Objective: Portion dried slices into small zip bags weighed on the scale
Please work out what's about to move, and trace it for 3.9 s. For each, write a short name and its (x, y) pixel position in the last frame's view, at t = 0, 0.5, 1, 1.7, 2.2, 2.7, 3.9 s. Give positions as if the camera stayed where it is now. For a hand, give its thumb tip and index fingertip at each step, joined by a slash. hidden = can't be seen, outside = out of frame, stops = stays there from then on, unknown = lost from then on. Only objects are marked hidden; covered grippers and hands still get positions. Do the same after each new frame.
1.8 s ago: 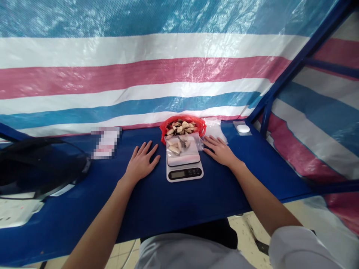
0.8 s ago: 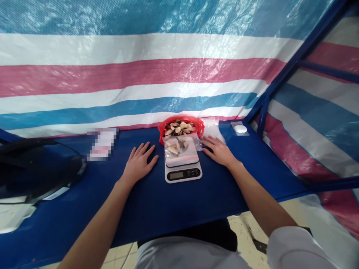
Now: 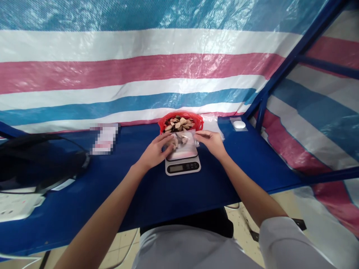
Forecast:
left hand: (173, 146)/(174, 137) (173, 145)/(175, 138) (182, 124)/(184, 128) (176, 124)/(175, 127) (171, 127)/(172, 129) (167, 129)/(167, 131) (171, 132)/(170, 133)
right hand: (193, 137)/(193, 134) (191, 136)/(191, 132) (187, 127)/(183, 125) (186, 121)/(185, 123) (186, 125)/(185, 127) (185, 126)/(185, 129) (178, 132)/(178, 134)

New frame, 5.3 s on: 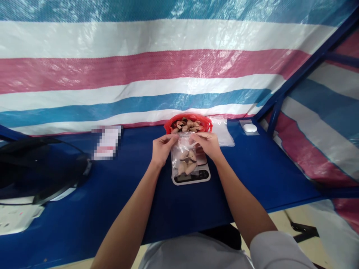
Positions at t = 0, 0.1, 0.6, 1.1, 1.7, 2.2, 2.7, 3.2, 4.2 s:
clear zip bag filled with dried slices: (185, 155) (185, 153) (165, 153) (156, 149) (154, 143) (153, 137) (153, 135) stops
left hand: (179, 136)/(178, 138) (176, 135)/(176, 137) (156, 134)/(157, 137) (142, 133)/(142, 133) (148, 141)/(147, 135) (149, 147)/(151, 138) (149, 142)/(151, 135) (162, 149)/(164, 142) (166, 153)/(167, 146)
right hand: (191, 135)/(190, 139) (192, 133)/(190, 136) (174, 134)/(172, 134) (162, 130)/(161, 131) (154, 155)/(152, 148) (155, 149)/(152, 144) (156, 145)/(152, 140) (183, 149)/(178, 145) (210, 152)/(206, 145)

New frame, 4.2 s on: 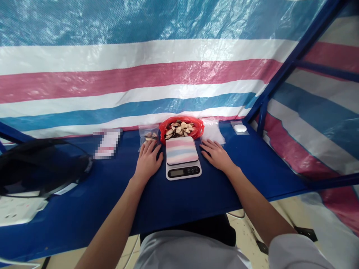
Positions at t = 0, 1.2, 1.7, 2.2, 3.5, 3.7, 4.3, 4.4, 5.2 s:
small clear zip bag: hidden (211, 133) (210, 134) (209, 137) (175, 135) (175, 135) (172, 127) (172, 127) (162, 136)
left hand: (162, 153)/(162, 146) (162, 155)/(163, 148) (161, 155)/(163, 149) (170, 144)/(172, 139) (171, 127)/(172, 123) (168, 126)/(168, 122) (165, 123)/(165, 125) (164, 123)/(165, 124) (162, 133)/(165, 130)
right hand: (203, 151)/(199, 145) (208, 141)/(205, 140) (211, 137)/(209, 137) (207, 130)/(203, 131) (174, 130)/(174, 131) (174, 128)/(173, 130) (175, 125)/(173, 127) (174, 125)/(172, 126) (167, 123)/(167, 123)

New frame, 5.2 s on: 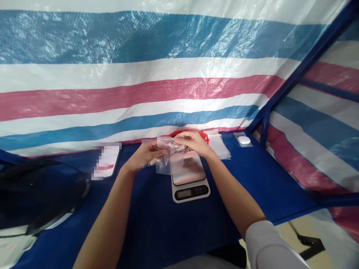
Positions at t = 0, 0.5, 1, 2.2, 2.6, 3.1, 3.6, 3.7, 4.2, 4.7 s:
small clear zip bag: (168, 154) (173, 159) (172, 160) (179, 156) (181, 156) (180, 154) (179, 154) stops
left hand: (170, 152)/(171, 147) (172, 142)/(171, 149) (176, 144)/(174, 153) (185, 153)/(180, 139) (190, 158)/(175, 135) (186, 155)/(178, 139) (187, 156)/(180, 140) (187, 156)/(181, 140) (186, 153)/(180, 139) (185, 152)/(180, 142)
right hand: (175, 140)/(174, 139) (178, 145)/(177, 146) (176, 147)/(175, 149) (183, 147)/(183, 149) (182, 147)/(181, 149) (185, 141)/(182, 143) (179, 150)/(180, 154) (179, 148)/(178, 150) (179, 145)/(176, 144) (181, 146)/(180, 147)

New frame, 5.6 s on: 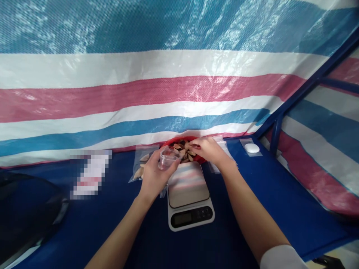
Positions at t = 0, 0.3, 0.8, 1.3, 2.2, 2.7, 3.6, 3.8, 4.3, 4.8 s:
pinch of dried slices: hidden hidden hidden (181, 152) (180, 151) (179, 158) (178, 160) (178, 159) (177, 158) hidden
left hand: (178, 160)/(171, 148) (177, 159)/(169, 149) (174, 158)/(168, 147) (175, 159)/(168, 148) (181, 163)/(175, 148) (184, 167)/(179, 149) (184, 168)/(177, 149) (185, 169)/(176, 148) (183, 168)/(176, 146) (178, 164)/(171, 143)
right hand: (190, 148)/(188, 149) (188, 147)/(184, 146) (180, 155)/(174, 147) (181, 152)/(175, 145) (185, 153)/(180, 149) (180, 160)/(180, 166) (177, 163)/(174, 164) (177, 164)/(171, 161) (179, 164)/(171, 159) (185, 155)/(179, 151)

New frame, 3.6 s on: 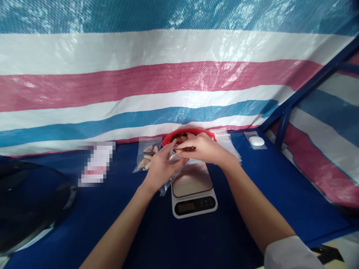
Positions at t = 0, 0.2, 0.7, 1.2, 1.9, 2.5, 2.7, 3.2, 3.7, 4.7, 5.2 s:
small clear zip bag: (172, 161) (171, 160) (172, 160) (167, 158) (165, 156) (165, 157) (167, 157) (172, 160) (174, 161) (173, 160) (173, 159)
pinch of dried slices: hidden hidden hidden hidden (185, 139) (184, 136) (185, 136) (182, 151) (183, 154) (180, 154) (180, 152)
left hand: (187, 159)/(180, 140) (188, 160)/(179, 139) (186, 159)/(178, 138) (181, 155)/(174, 134) (177, 152)/(168, 133) (179, 153)/(170, 134) (181, 155)/(174, 135) (186, 161)/(180, 139) (191, 164)/(183, 140) (188, 161)/(182, 143) (186, 159)/(180, 139)
right hand: (180, 154)/(177, 155) (180, 155)/(174, 152) (182, 155)/(175, 150) (188, 146)/(182, 143) (191, 141)/(184, 135) (187, 140)/(185, 135) (189, 141)/(186, 137) (187, 155)/(189, 156) (184, 159)/(182, 160) (179, 155)/(179, 157) (188, 149)/(184, 148)

